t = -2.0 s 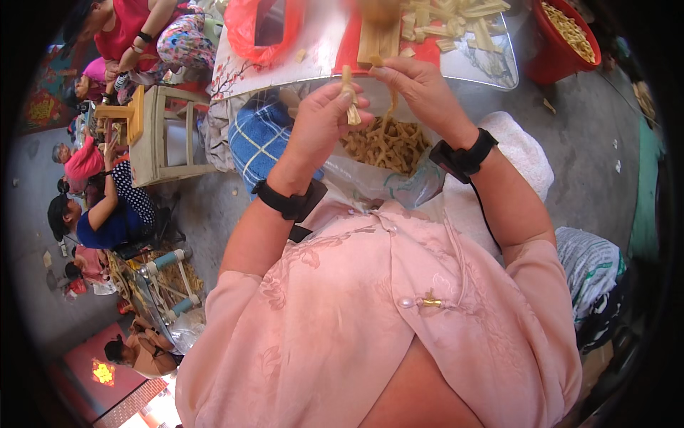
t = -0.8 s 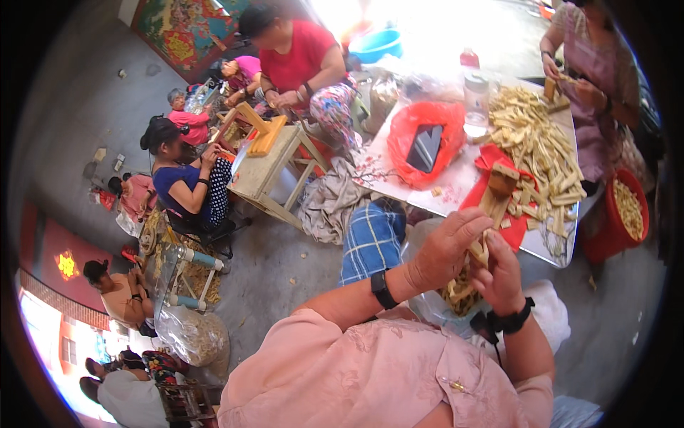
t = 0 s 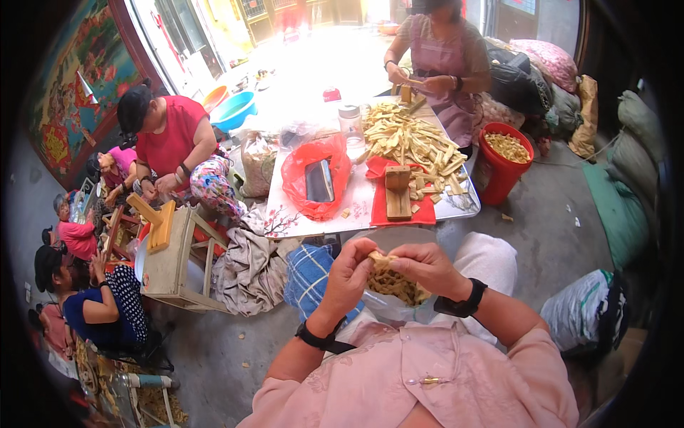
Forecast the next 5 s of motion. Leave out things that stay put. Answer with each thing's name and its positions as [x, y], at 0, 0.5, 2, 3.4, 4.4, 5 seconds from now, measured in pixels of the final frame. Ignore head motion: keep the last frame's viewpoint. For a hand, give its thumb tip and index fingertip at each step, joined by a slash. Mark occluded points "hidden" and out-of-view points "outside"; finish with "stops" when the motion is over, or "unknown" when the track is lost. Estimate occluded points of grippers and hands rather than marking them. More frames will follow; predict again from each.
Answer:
pale yellow tofu skin strip: [381, 260] [399, 245] [400, 229] [397, 196] [394, 226] [392, 226]
left hand: [373, 256]/[376, 246] [386, 247]/[389, 243] [373, 222]/[370, 218] [385, 198]/[383, 202] [397, 233]/[403, 232] [384, 223]/[389, 218]
right hand: [395, 260]/[389, 260] [415, 234]/[409, 242] [412, 234]/[408, 240] [408, 191]/[411, 202] [398, 222]/[393, 226] [401, 225]/[396, 234]

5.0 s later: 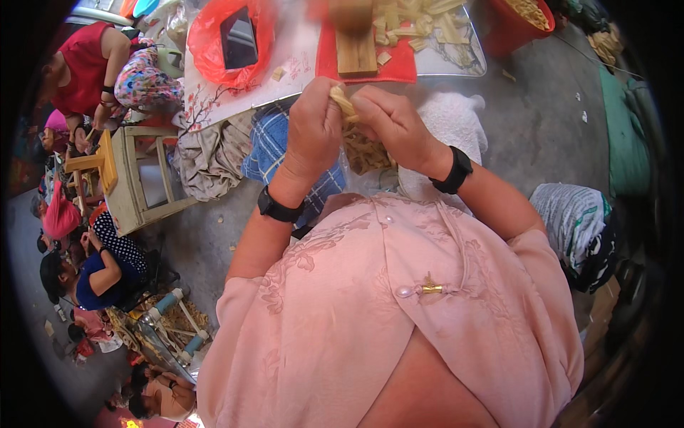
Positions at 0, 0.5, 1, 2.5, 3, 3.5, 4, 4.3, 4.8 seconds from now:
pale yellow tofu skin strip: [343, 103] [353, 86] [365, 94] [371, 56] [347, 108] [355, 101] [356, 94] [359, 83] [363, 89]
left hand: [332, 95]/[340, 87] [342, 92]/[351, 86] [332, 96]/[327, 82] [347, 81]/[338, 75] [349, 87]/[367, 92] [341, 93]/[346, 77] [354, 97]/[363, 86] [355, 95]/[365, 86] [349, 91]/[351, 68]
right hand: [355, 104]/[350, 116] [368, 89]/[357, 98] [393, 81]/[388, 91] [383, 63]/[386, 60] [355, 111]/[347, 107] [363, 77]/[355, 90] [373, 89]/[361, 96] [374, 84]/[361, 90] [390, 75]/[389, 84]

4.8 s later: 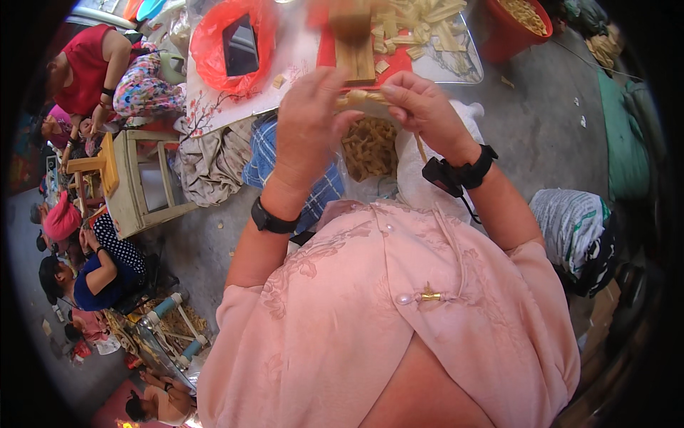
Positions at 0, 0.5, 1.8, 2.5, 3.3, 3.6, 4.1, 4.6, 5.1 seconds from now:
pale yellow tofu skin strip: [361, 97] [349, 94] [346, 120] [352, 113] [366, 115] [362, 110] [354, 106] [349, 98] [354, 57]
left hand: [348, 99]/[349, 76] [333, 91]/[330, 79] [355, 131]/[357, 119] [343, 126]/[355, 118] [332, 127]/[330, 112] [343, 124]/[347, 98] [338, 115]/[342, 99] [335, 95]/[342, 81] [339, 59]/[342, 59]
right hand: [387, 83]/[386, 92] [367, 101]/[366, 119] [349, 117]/[355, 113] [374, 110]/[361, 108] [406, 101]/[399, 105] [381, 104]/[377, 109] [367, 108]/[366, 110] [364, 102]/[364, 102] [370, 54]/[369, 57]

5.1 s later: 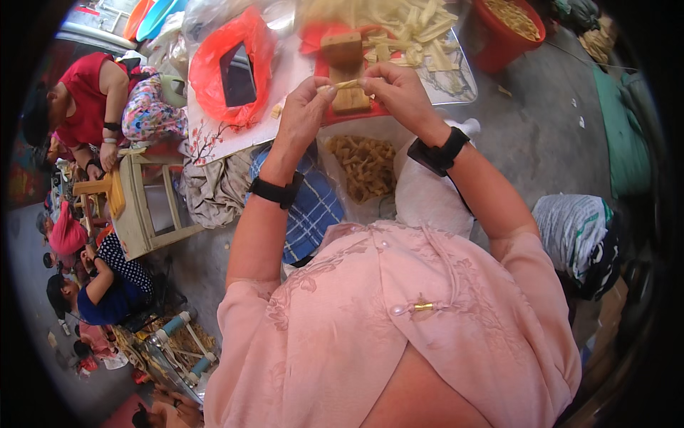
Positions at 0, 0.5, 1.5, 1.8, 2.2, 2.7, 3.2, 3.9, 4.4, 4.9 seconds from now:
pale yellow tofu skin strip: [347, 85] [369, 87] [355, 139] [344, 150] [353, 154] [360, 168] hidden hidden hidden hidden
left hand: [333, 87]/[337, 87] [334, 100]/[331, 104] [346, 129]/[350, 128] [343, 137]/[352, 141] [344, 137]/[353, 133] [366, 164]/[377, 158] [347, 138]/[365, 139] [327, 205]/[328, 190] [304, 165]/[291, 146] [302, 163]/[293, 147]
right hand: [363, 82]/[363, 84] [374, 74]/[369, 89] [365, 135]/[362, 162] [360, 143]/[363, 170] [364, 132]/[361, 144] [371, 113]/[368, 120] [376, 183]/[379, 182] [365, 221]/[368, 222] [380, 167]/[382, 165] [318, 185]/[314, 189]

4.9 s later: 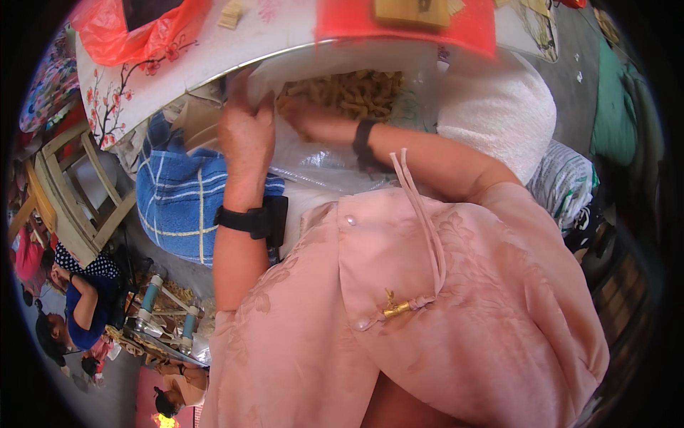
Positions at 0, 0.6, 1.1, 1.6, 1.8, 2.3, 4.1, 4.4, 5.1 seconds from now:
long pale yellow tofu skin strip: hidden hidden hidden hidden hidden hidden [587, 199] [574, 257] [401, 152]
right hand: [288, 112]/[281, 116] [375, 112]/[356, 75] [313, 102]/[314, 96] [355, 100]/[349, 80] [295, 122]/[284, 101] [338, 93]/[339, 90] unknown

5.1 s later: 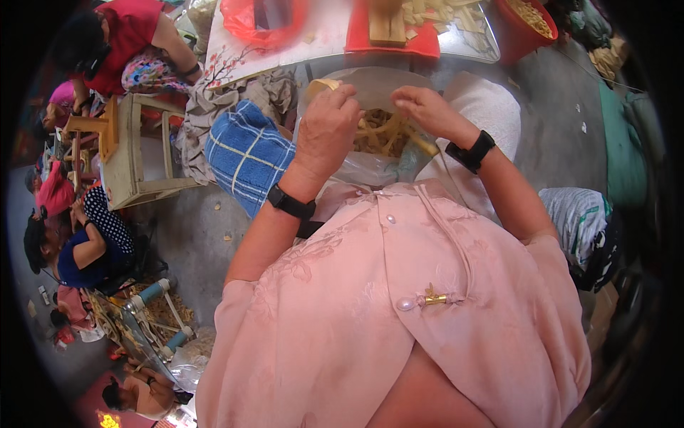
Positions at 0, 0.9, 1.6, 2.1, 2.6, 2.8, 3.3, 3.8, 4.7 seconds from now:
long pale yellow tofu skin strip: [387, 123] [336, 123] [352, 92] [355, 106] [358, 113] [360, 94] [337, 80] [328, 73] [348, 43]
left hand: [358, 117]/[357, 111] [315, 85]/[336, 86] [355, 111]/[359, 103] [341, 102]/[367, 122] [361, 107]/[374, 106] [354, 96]/[361, 82] [338, 78]/[339, 64] [327, 70]/[332, 62] [347, 50]/[336, 39]
right hand: [399, 106]/[397, 104] [375, 150]/[367, 148] [362, 82]/[351, 72] [370, 87]/[362, 70] [357, 80]/[352, 81] [366, 69]/[362, 71] [358, 76]/[360, 73] [353, 76]/[340, 66] [367, 33]/[366, 35]

